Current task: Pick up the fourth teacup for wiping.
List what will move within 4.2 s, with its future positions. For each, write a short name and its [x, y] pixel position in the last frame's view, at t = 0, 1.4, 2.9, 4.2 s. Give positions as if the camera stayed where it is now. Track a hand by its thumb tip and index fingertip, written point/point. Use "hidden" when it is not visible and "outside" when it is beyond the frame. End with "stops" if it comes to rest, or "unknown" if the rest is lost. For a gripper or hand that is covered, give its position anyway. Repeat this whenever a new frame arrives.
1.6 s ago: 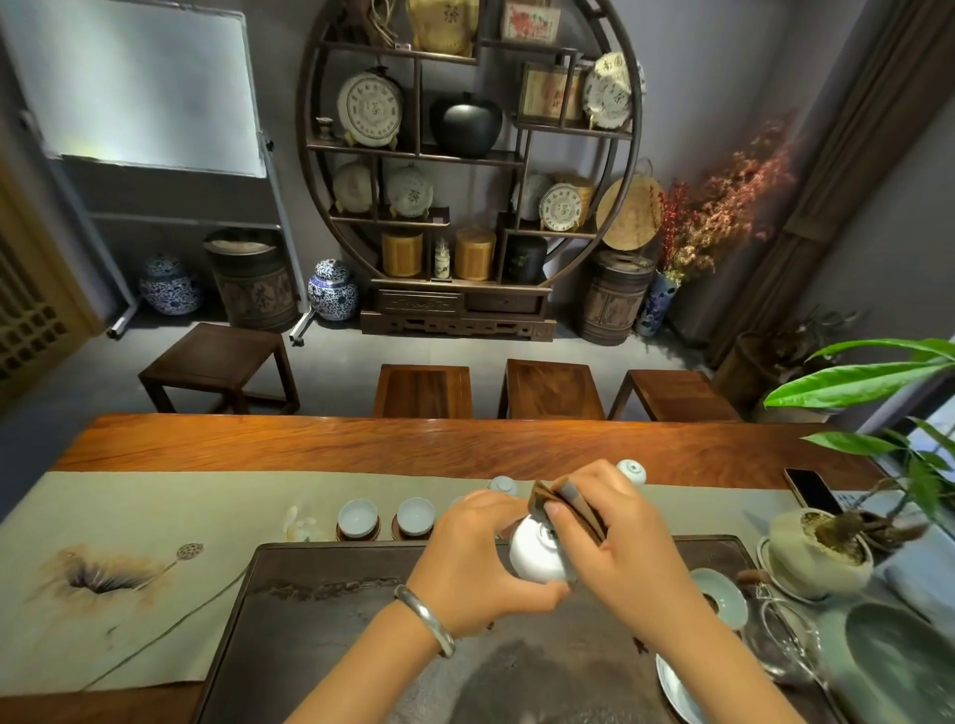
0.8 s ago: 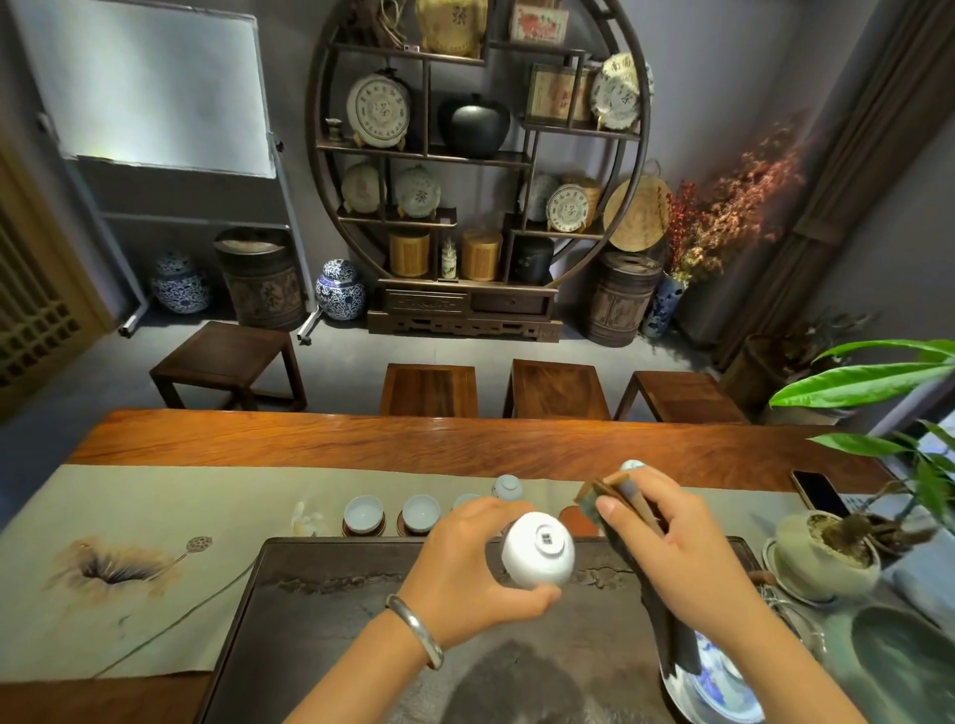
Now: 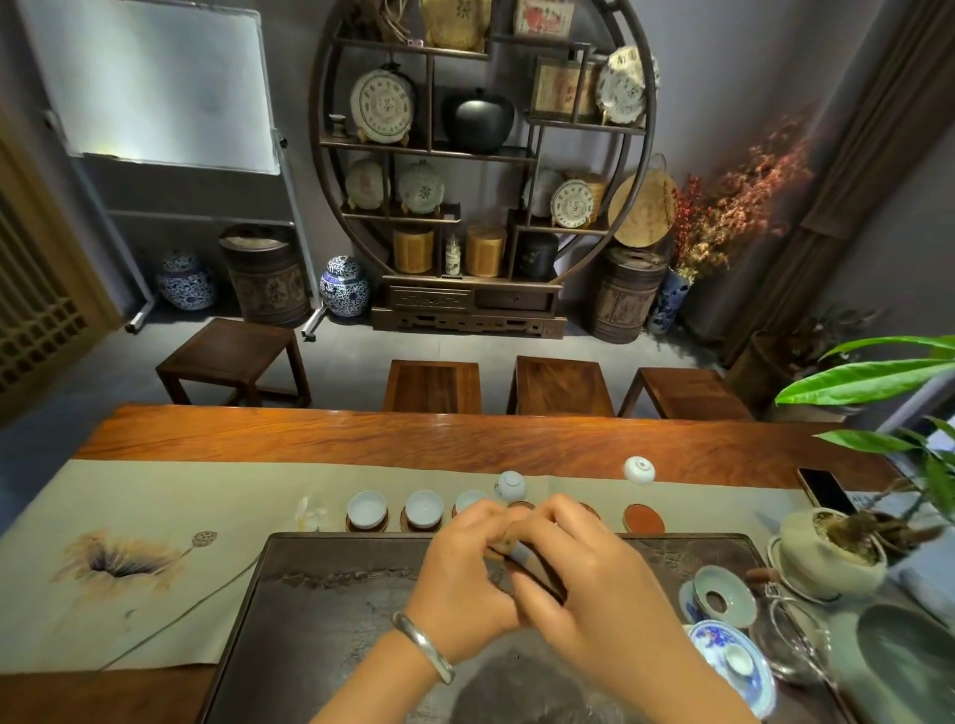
small white teacup: hidden [519, 562] [494, 557] [505, 544]
folded brown tea cloth: [530, 564] [565, 543] [542, 527] [552, 532]
left hand: [548, 578]/[555, 540] [547, 595]/[545, 534] [520, 591]/[514, 522] [531, 580]/[523, 515]
right hand: [515, 572]/[503, 551] [541, 537]/[542, 537] [516, 529]/[522, 531] [530, 535]/[530, 534]

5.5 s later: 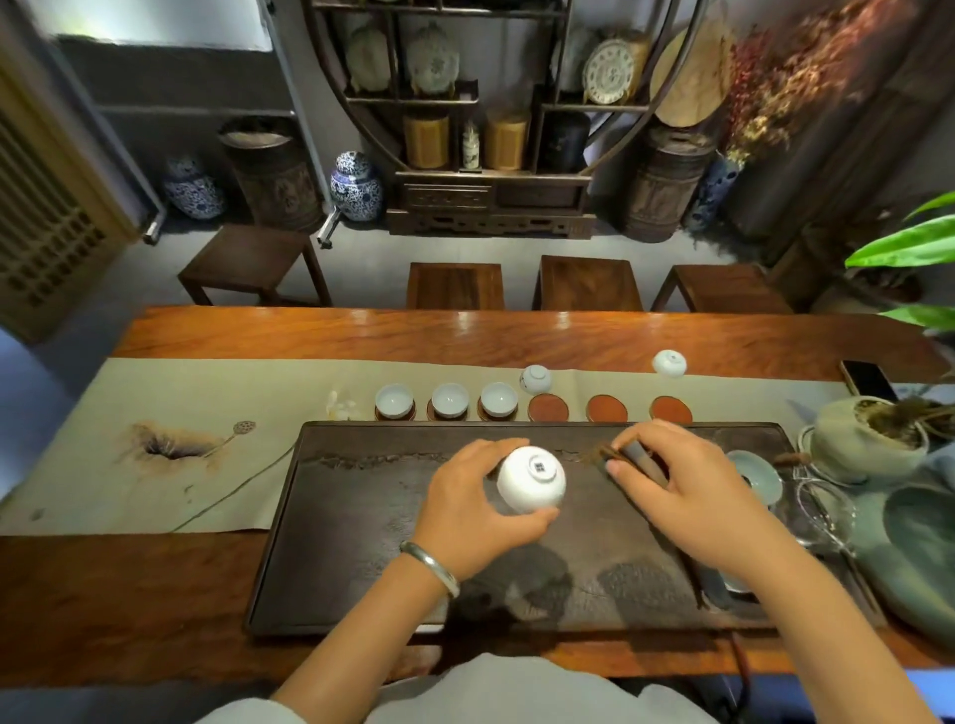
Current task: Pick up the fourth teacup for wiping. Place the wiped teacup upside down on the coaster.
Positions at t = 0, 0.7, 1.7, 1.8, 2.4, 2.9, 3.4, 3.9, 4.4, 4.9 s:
small white teacup: [531, 479] [556, 446] [582, 426] [581, 427] [570, 395] [553, 399] stops
small white teacup: [536, 379] [536, 379] [536, 379] [536, 379] [536, 379] [536, 379] [536, 379] [540, 373] [538, 379] [549, 362]
folded brown tea cloth: [633, 460] [673, 462] [679, 421] [678, 418] [690, 397] [675, 401] [672, 398] [670, 397] [663, 393] [667, 386]
left hand: [555, 511]/[533, 446] [570, 469]/[551, 427] [595, 445]/[574, 419] [596, 440]/[577, 419] [587, 412]/[568, 377] [569, 411]/[542, 391] [572, 389]/[536, 366] [561, 374]/[524, 368] [554, 389]/[522, 374] [566, 374]/[544, 358]
right hand: [608, 460]/[609, 461] [650, 460]/[650, 460] [655, 420]/[656, 420] [654, 418]/[655, 416] [669, 399]/[669, 398] [658, 405]/[656, 400] [654, 401]/[652, 395] [653, 402]/[651, 397] [645, 396]/[643, 391] [651, 390]/[648, 385]

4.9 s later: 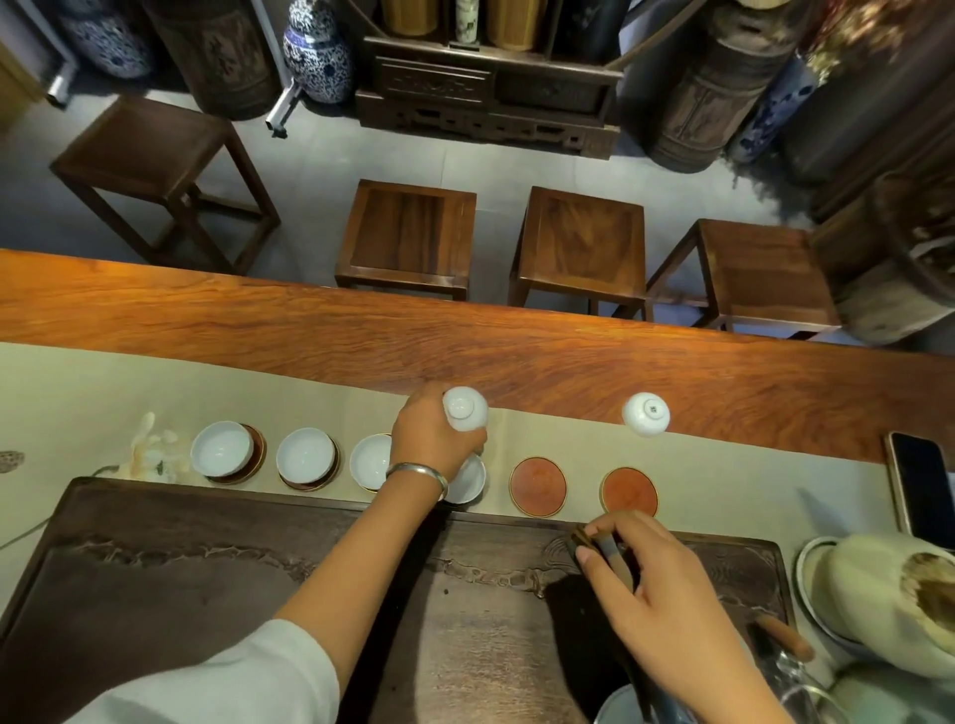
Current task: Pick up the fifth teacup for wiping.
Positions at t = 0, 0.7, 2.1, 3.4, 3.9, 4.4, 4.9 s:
small white teacup: [464, 409] [471, 658] outside outside outside outside outside
folded brown tea cloth: [607, 552] outside outside outside outside outside outside
left hand: [484, 435]/[457, 402] outside/[491, 601] outside outside outside outside outside
right hand: [580, 549]/[576, 544] [544, 700]/[543, 715] outside outside outside outside outside

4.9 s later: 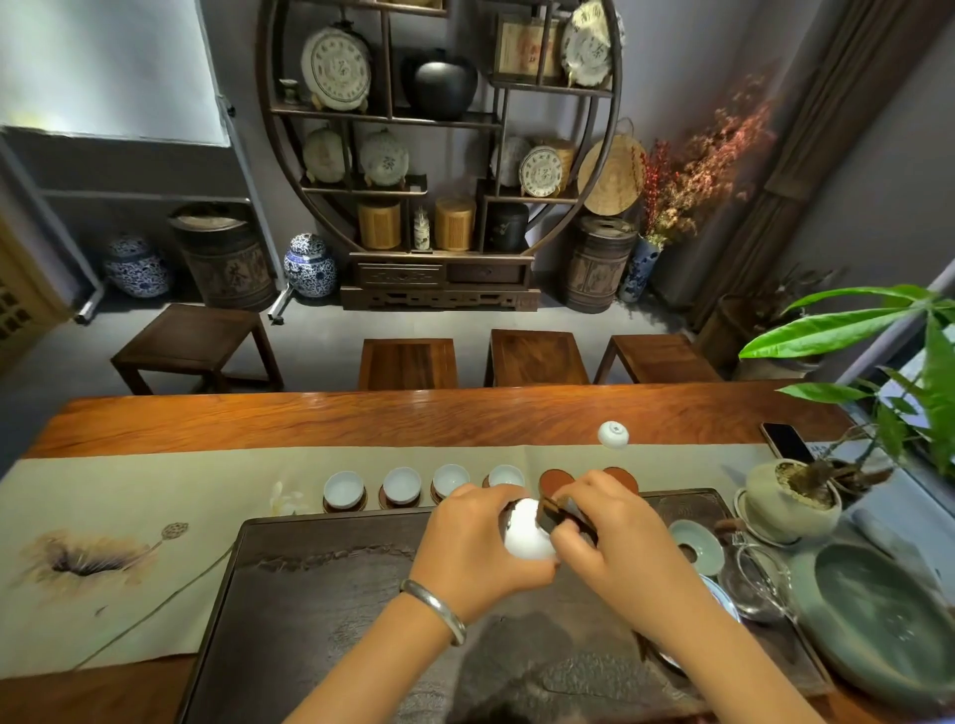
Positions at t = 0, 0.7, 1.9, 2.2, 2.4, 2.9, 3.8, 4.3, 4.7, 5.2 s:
small white teacup: [528, 531] [492, 504] [482, 496] [479, 498] [489, 493] [492, 494] [490, 510] [485, 512] [501, 536] [504, 551]
folded brown tea cloth: [563, 519] [526, 498] [509, 473] [509, 486] [547, 474] [532, 487] [538, 510] [513, 504] [532, 525] [538, 542]
left hand: [558, 554]/[541, 515] [519, 530]/[512, 486] [514, 522]/[506, 464] [517, 525]/[506, 469] [523, 523]/[504, 465] [523, 519]/[512, 461] [525, 540]/[508, 480] [522, 539]/[515, 479] [532, 561]/[527, 507] [535, 577]/[532, 524]
right hand: [563, 520]/[567, 525] [521, 497]/[520, 501] [508, 474]/[500, 482] [510, 488]/[503, 492] [538, 478]/[541, 495] [522, 491]/[506, 481] [531, 510]/[523, 511] [519, 507]/[507, 498] [533, 524]/[519, 512] [537, 541]/[518, 530]

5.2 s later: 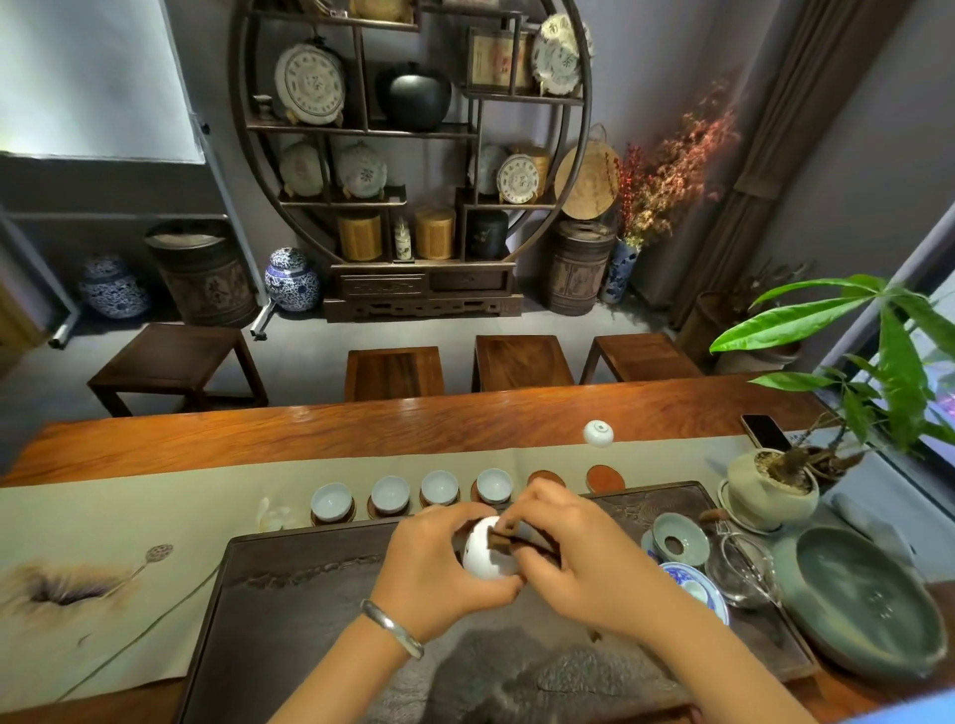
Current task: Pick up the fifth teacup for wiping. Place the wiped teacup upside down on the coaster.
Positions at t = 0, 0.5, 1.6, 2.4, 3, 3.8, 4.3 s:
small white teacup: [488, 551] [476, 539] [456, 556] [494, 546] [562, 479] [552, 473] [552, 473]
folded brown tea cloth: [521, 540] [574, 523] [574, 550] [599, 540] [691, 464] [671, 425] [673, 434]
left hand: [520, 575]/[515, 523] [506, 569]/[486, 512] [460, 553]/[471, 548] [505, 574]/[486, 519] [584, 493]/[550, 458] [566, 492]/[541, 461] [573, 492]/[541, 464]
right hand: [520, 539]/[501, 530] [563, 522]/[546, 513] [555, 546]/[546, 541] [584, 534]/[573, 526] [673, 462]/[665, 454] [658, 428]/[655, 415] [662, 437]/[659, 422]

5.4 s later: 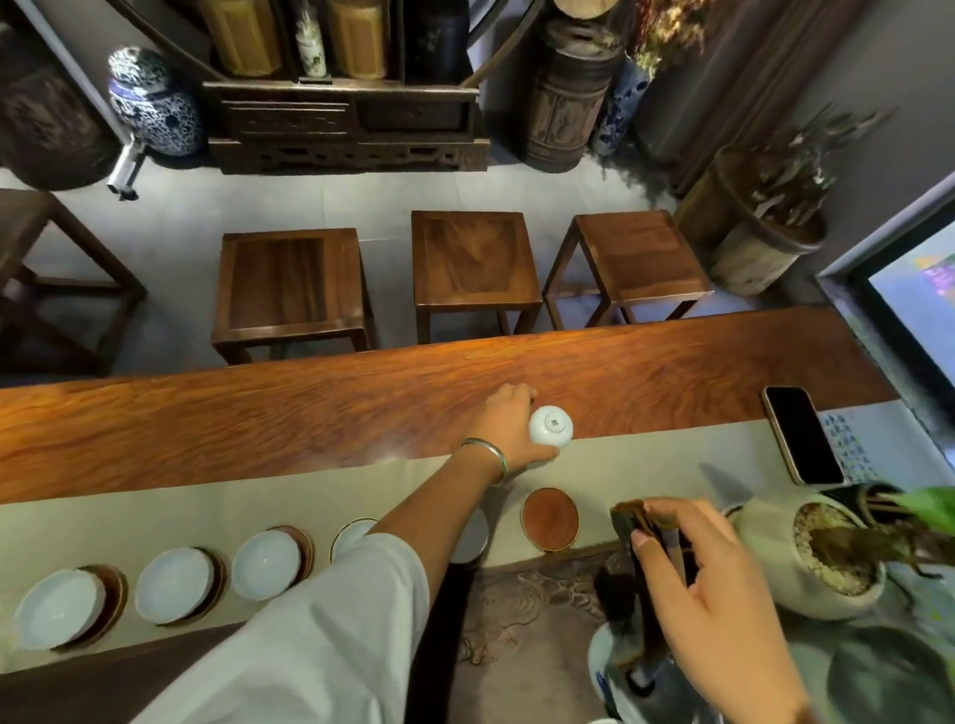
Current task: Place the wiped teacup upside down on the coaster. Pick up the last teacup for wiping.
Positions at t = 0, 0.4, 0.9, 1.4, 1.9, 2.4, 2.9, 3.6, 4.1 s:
small white teacup: [551, 427] [551, 425] [566, 426] [493, 546] outside outside outside outside outside
folded brown tea cloth: [649, 539] [628, 509] [658, 529] [633, 644] outside outside outside outside hidden
left hand: [557, 454]/[533, 394] [554, 451]/[544, 398] [577, 448]/[564, 421] [520, 606]/[503, 503] outside outside outside outside unknown
right hand: [636, 534]/[623, 518] [616, 506]/[604, 488] [647, 527]/[636, 508] [606, 633]/[599, 630] outside outside outside outside unknown

